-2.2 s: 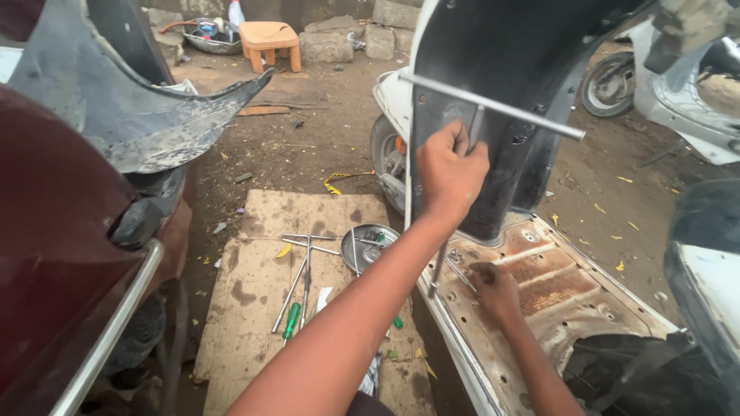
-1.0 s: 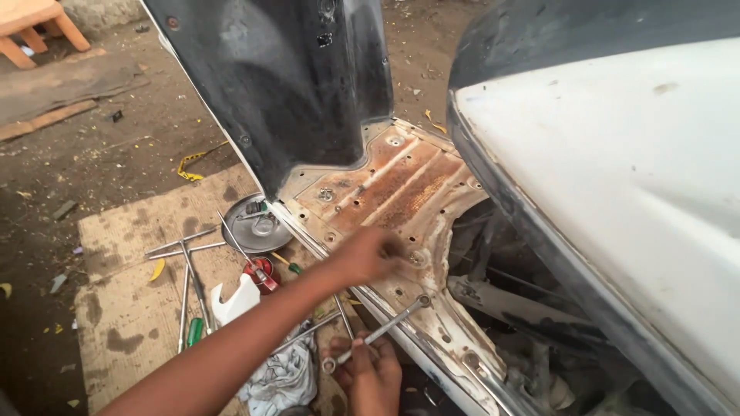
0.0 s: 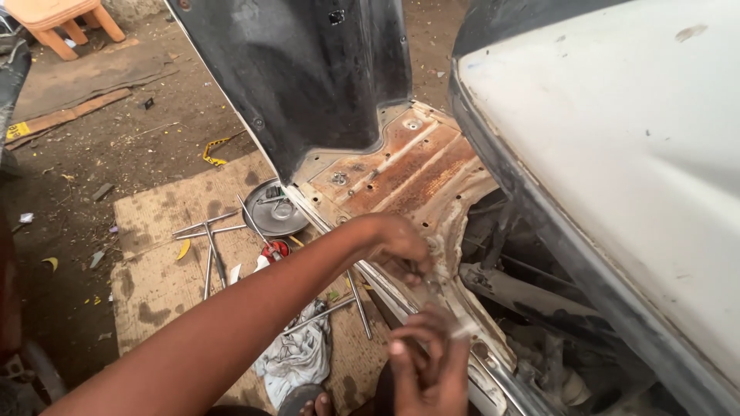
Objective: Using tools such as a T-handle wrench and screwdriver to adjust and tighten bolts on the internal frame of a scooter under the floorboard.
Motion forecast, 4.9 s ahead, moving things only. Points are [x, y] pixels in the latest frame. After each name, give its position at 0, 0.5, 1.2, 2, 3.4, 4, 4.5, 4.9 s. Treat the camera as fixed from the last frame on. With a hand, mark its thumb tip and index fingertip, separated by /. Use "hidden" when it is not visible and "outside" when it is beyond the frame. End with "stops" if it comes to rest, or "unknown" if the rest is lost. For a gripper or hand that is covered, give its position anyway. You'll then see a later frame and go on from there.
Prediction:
large steel T-handle socket wrench: [324, 313] [324, 313] [324, 313] [324, 313] [324, 313] [324, 313] [324, 313] [278, 327]
steel ring spanner: [445, 306] [459, 284] [379, 321] [386, 298] [413, 325] [390, 323] [369, 288] [351, 198]
left hand: [428, 275]/[427, 284] [397, 300]/[393, 293] [380, 278]/[380, 280] [438, 296]/[432, 286] [436, 279]/[436, 278] [437, 292]/[437, 284] [341, 206]/[334, 205] [305, 330]/[304, 327]
right hand: [403, 337]/[417, 310] [428, 296]/[427, 291] [376, 319]/[370, 325] [341, 291]/[345, 286] [402, 336]/[381, 338] [373, 332]/[355, 328] [361, 293]/[342, 296] [381, 253]/[381, 246]

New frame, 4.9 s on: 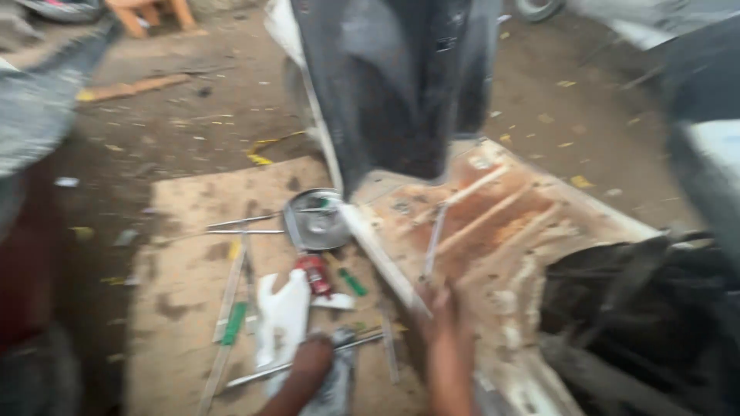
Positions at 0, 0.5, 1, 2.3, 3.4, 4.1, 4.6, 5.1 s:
large steel T-handle socket wrench: [318, 357] [282, 332] outside [697, 336] outside outside [726, 377] outside
left hand: [324, 354]/[324, 350] [330, 303]/[300, 320] [578, 328]/[544, 373] [555, 339]/[553, 336] [550, 341]/[549, 336] [601, 267]/[609, 248] [625, 274]/[633, 265] [627, 276]/[631, 274]
right hand: [443, 300]/[439, 289] [451, 331]/[469, 303] outside [715, 252]/[717, 253] [709, 220]/[697, 188] [645, 180]/[663, 126] [613, 174]/[682, 130] [592, 144]/[694, 160]

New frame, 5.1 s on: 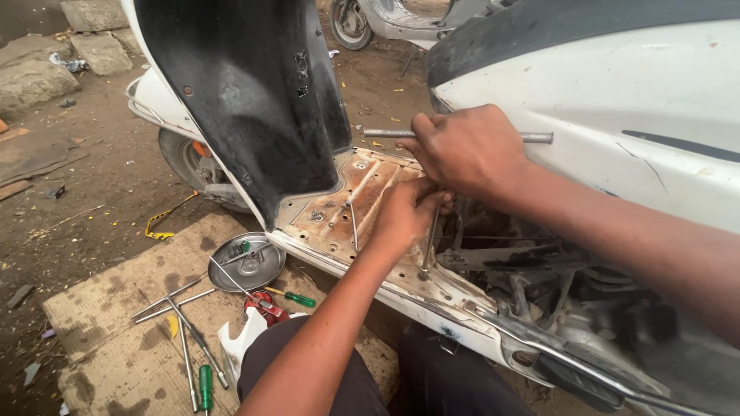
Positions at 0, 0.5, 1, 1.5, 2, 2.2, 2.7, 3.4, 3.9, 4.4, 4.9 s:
large steel T-handle socket wrench: [439, 199] [419, 203] [439, 229] [562, 236] [574, 227] [572, 228] [574, 243] [592, 247] [653, 248] [534, 234] [583, 240]
left hand: [446, 195]/[449, 195] [427, 199]/[425, 194] [446, 226]/[464, 221] [524, 290]/[508, 290] [523, 282]/[514, 281] [521, 280]/[512, 280] [522, 290]/[515, 292] [505, 196]/[512, 178] outside/[729, 256] [604, 153]/[600, 168] [498, 153]/[535, 158]
right hand: [404, 147]/[440, 141] [378, 176]/[399, 156] [466, 249]/[460, 235] [572, 201]/[584, 205] [564, 193]/[598, 194] [565, 194]/[597, 199] [572, 195]/[601, 189] [546, 189]/[587, 194] [514, 197]/[525, 204] [504, 154]/[488, 176] [539, 201]/[536, 194]

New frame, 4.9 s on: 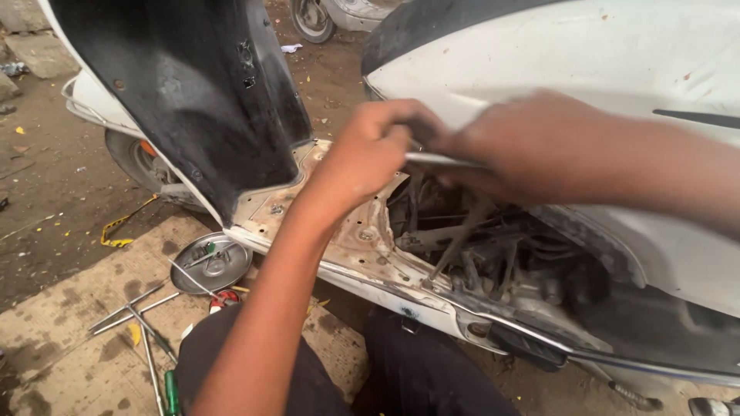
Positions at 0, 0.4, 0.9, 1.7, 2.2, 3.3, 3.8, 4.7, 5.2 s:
large steel T-handle socket wrench: [472, 214] [403, 207] [341, 238] [371, 196] [370, 207] stops
steel ring spanner: [315, 222] [315, 222] [315, 222] [316, 237] [339, 331] [388, 331] [431, 323] [409, 313] [398, 307]
left hand: [403, 138]/[438, 140] [293, 200]/[290, 143] [289, 196]/[280, 163] [324, 260]/[313, 260] [336, 378]/[336, 370] [429, 292]/[418, 294] [414, 284]/[409, 283] [439, 299]/[424, 293] [433, 299]/[424, 286]
right hand: [452, 182]/[453, 175] [360, 165]/[323, 171] [329, 245]/[320, 240] [376, 241]/[372, 224] [343, 325]/[329, 338] [378, 340]/[370, 333] [453, 344]/[442, 335] [410, 317]/[401, 333] [390, 305]/[370, 303]

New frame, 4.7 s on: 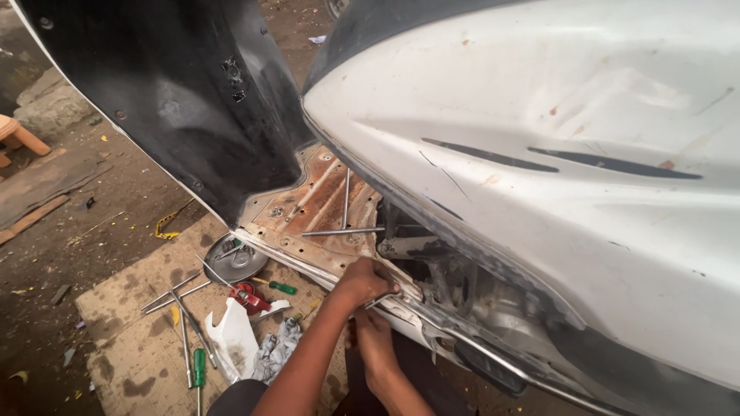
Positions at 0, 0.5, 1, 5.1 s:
steel ring spanner: [375, 303] [368, 297] [383, 346] hidden
slim steel T-handle socket wrench: [185, 341] [185, 341] [185, 341] [67, 356]
right hand: [359, 306]/[348, 320] [346, 294]/[331, 291] [382, 322]/[368, 343] [104, 341]/[106, 341]

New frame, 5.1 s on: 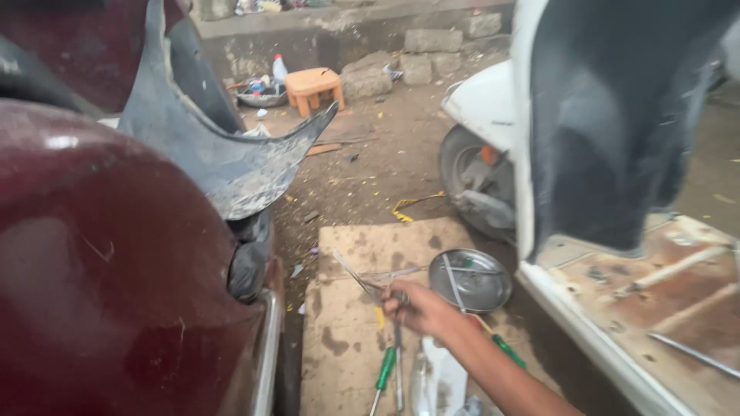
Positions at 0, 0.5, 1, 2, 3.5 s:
slim steel T-handle socket wrench: [376, 289] outside hidden hidden hidden
right hand: [391, 288]/[390, 289] outside unknown

